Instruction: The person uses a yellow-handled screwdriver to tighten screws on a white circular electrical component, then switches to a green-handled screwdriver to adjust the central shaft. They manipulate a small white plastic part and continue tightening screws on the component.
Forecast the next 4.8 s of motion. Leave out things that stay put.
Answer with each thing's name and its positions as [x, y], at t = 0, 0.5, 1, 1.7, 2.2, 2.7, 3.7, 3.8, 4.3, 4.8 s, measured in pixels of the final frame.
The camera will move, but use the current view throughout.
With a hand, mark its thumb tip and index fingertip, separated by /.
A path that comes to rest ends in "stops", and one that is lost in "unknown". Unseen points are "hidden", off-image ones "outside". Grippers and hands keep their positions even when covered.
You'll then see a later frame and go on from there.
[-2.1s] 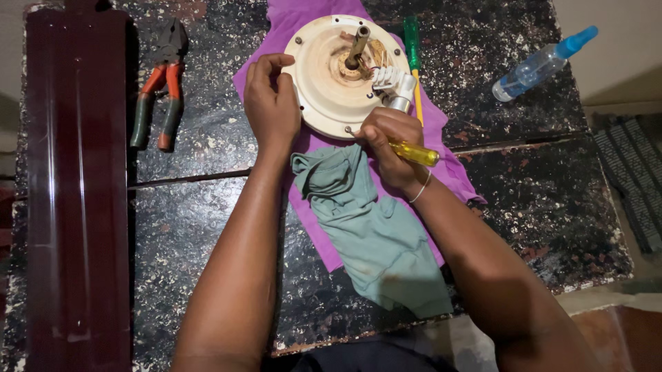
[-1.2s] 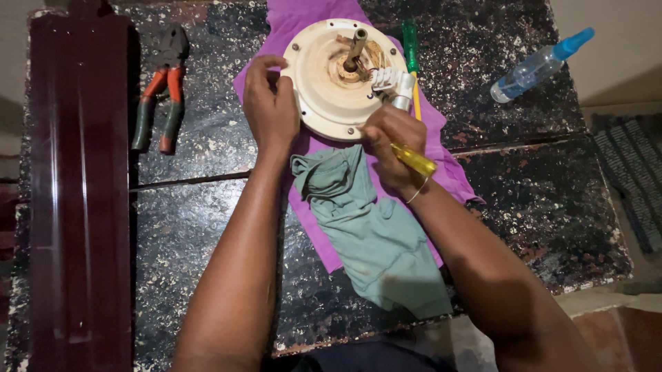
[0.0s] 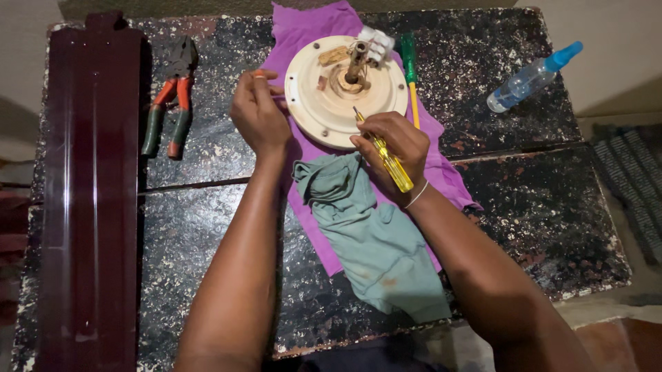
small yellow-handled screwdriver: [387, 157] [369, 193] [403, 155] [404, 146] [404, 145] [399, 148] [409, 147] [414, 145] [398, 159] [398, 160]
left hand: [258, 74]/[275, 77] [293, 83]/[293, 68] [290, 83]/[295, 69] stops
right hand: [354, 135]/[364, 126] [332, 184]/[333, 175] [367, 132]/[372, 140] [373, 120]/[380, 143] [371, 120]/[380, 142] [365, 124]/[376, 144] [378, 120]/[390, 145] [384, 116]/[392, 142] [363, 133]/[378, 149] [364, 134]/[379, 151]

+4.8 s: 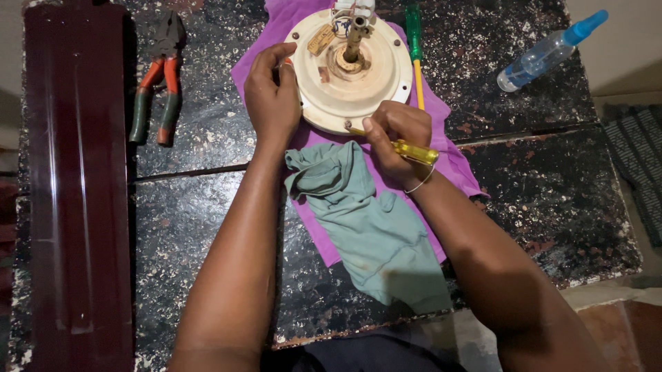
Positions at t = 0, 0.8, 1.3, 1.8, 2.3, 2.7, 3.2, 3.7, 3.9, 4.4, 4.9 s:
small yellow-handled screwdriver: [403, 148] [407, 145] [408, 145] [405, 143] [409, 143] [411, 140] [414, 141] [410, 138] [415, 136] [412, 135] [469, 90]
right hand: [367, 120]/[383, 138] [371, 117]/[390, 136] [370, 116]/[388, 136] [366, 120]/[380, 135] [367, 119]/[387, 135] [374, 114]/[394, 134] [376, 111]/[394, 134] [375, 108]/[390, 133] [379, 104]/[395, 131] [374, 116]/[387, 109] [465, 64]/[463, 55]

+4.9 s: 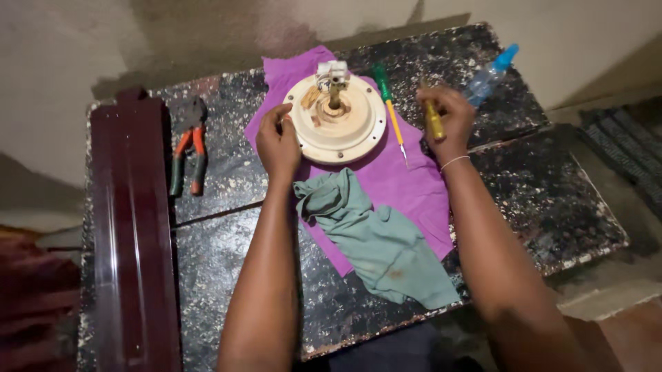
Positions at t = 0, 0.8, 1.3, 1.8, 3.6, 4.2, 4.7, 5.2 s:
green screwdriver handle: [382, 82] [382, 82] [385, 78] [461, 23] hidden hidden [370, 97] [351, 110]
yellow-sleeved screwdriver shaft: [395, 126] [395, 126] [398, 110] [444, 63] hidden hidden [359, 128] [345, 135]
right hand: [425, 100]/[421, 94] [443, 112]/[441, 105] [402, 125]/[408, 122] [449, 75]/[434, 77] unknown

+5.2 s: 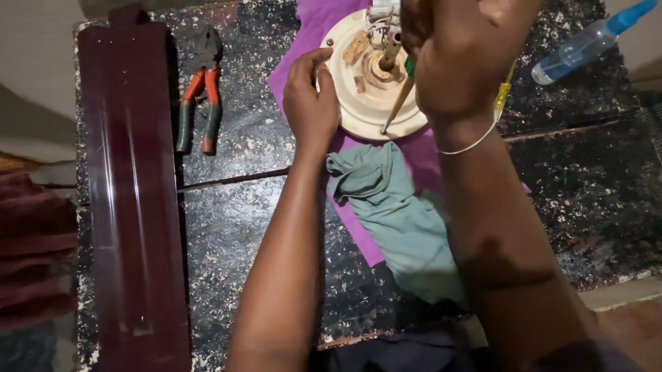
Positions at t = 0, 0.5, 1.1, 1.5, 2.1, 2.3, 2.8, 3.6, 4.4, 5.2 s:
white round fan motor: [380, 75] [376, 75] [379, 71] [377, 70] [372, 68] [372, 68] [375, 67] [374, 67] [371, 64] [371, 61]
green screwdriver handle: [411, 64] [421, 40] [448, 40] [479, 51] [487, 61] [489, 66] [550, 16] [504, 39] [489, 54] [547, 31]
yellow-sleeved screwdriver shaft: [399, 101] [392, 114] [414, 95] [430, 97] [444, 95] [448, 96] [465, 77] [452, 81] [455, 83] [477, 66]
left hand: [322, 69]/[326, 53] [315, 67]/[324, 53] [314, 67]/[324, 51] [316, 65]/[311, 42] [316, 66]/[307, 39] stops
right hand: outside/[437, 13] [378, 26]/[390, 64] outside/[455, 16] outside/[512, 9] outside/[538, 14] outside/[543, 23] outside outside outside/[526, 20] outside

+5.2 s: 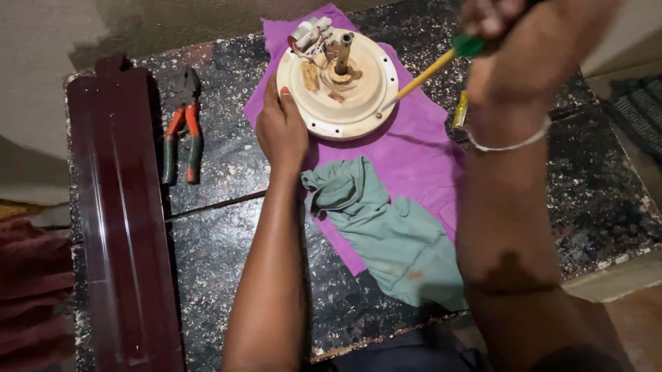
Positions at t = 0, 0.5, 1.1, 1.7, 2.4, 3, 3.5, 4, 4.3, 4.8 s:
green screwdriver handle: [474, 43] outside [396, 58] [299, 139] [284, 137] [291, 144] [291, 149] [292, 151] [296, 149] [304, 148]
yellow-sleeved screwdriver shaft: [421, 79] [417, 39] [301, 80] [245, 88] [227, 98] [243, 103] [251, 108] [241, 101] [249, 100] [252, 98]
left hand: [286, 90]/[275, 72] [286, 92]/[275, 75] [280, 112]/[295, 82] [240, 87]/[256, 74] [223, 93]/[241, 97] [222, 90]/[240, 104] [233, 89]/[247, 101] [217, 89]/[241, 104] [226, 85]/[251, 101] [216, 93]/[256, 96]
right hand: outside/[516, 13] outside [415, 43]/[434, 31] [291, 147]/[294, 120] [288, 154]/[297, 135] [285, 156]/[292, 157] [291, 158]/[306, 152] [284, 162]/[291, 151] [291, 158]/[298, 142] [292, 158]/[297, 146]

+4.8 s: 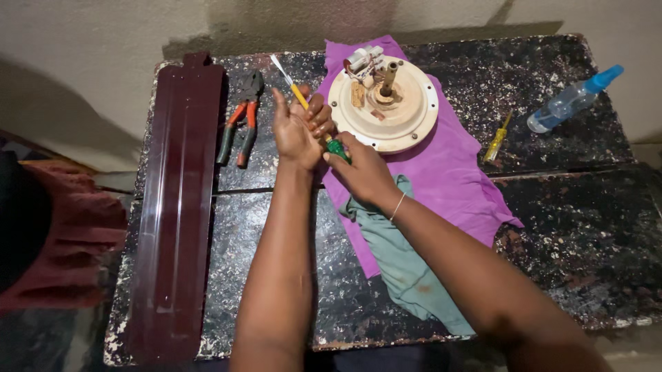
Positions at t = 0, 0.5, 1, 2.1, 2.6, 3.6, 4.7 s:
green screwdriver handle: [337, 151] [330, 150] [332, 154] [333, 159] [351, 129] [357, 122] [352, 128]
yellow-sleeved screwdriver shaft: [301, 99] [289, 110] [288, 113] [257, 118] [293, 123] [295, 97] [254, 173]
left hand: [272, 90]/[305, 98] [255, 89]/[283, 111] [259, 92]/[290, 109] [221, 99]/[240, 99] [283, 104]/[291, 71] [274, 95]/[284, 116] [274, 132]/[258, 126]
right hand: [325, 158]/[332, 148] [323, 158]/[326, 147] [327, 160]/[337, 144] [327, 167]/[324, 142] [343, 137]/[345, 125] [355, 130]/[357, 105] [346, 138]/[349, 110]

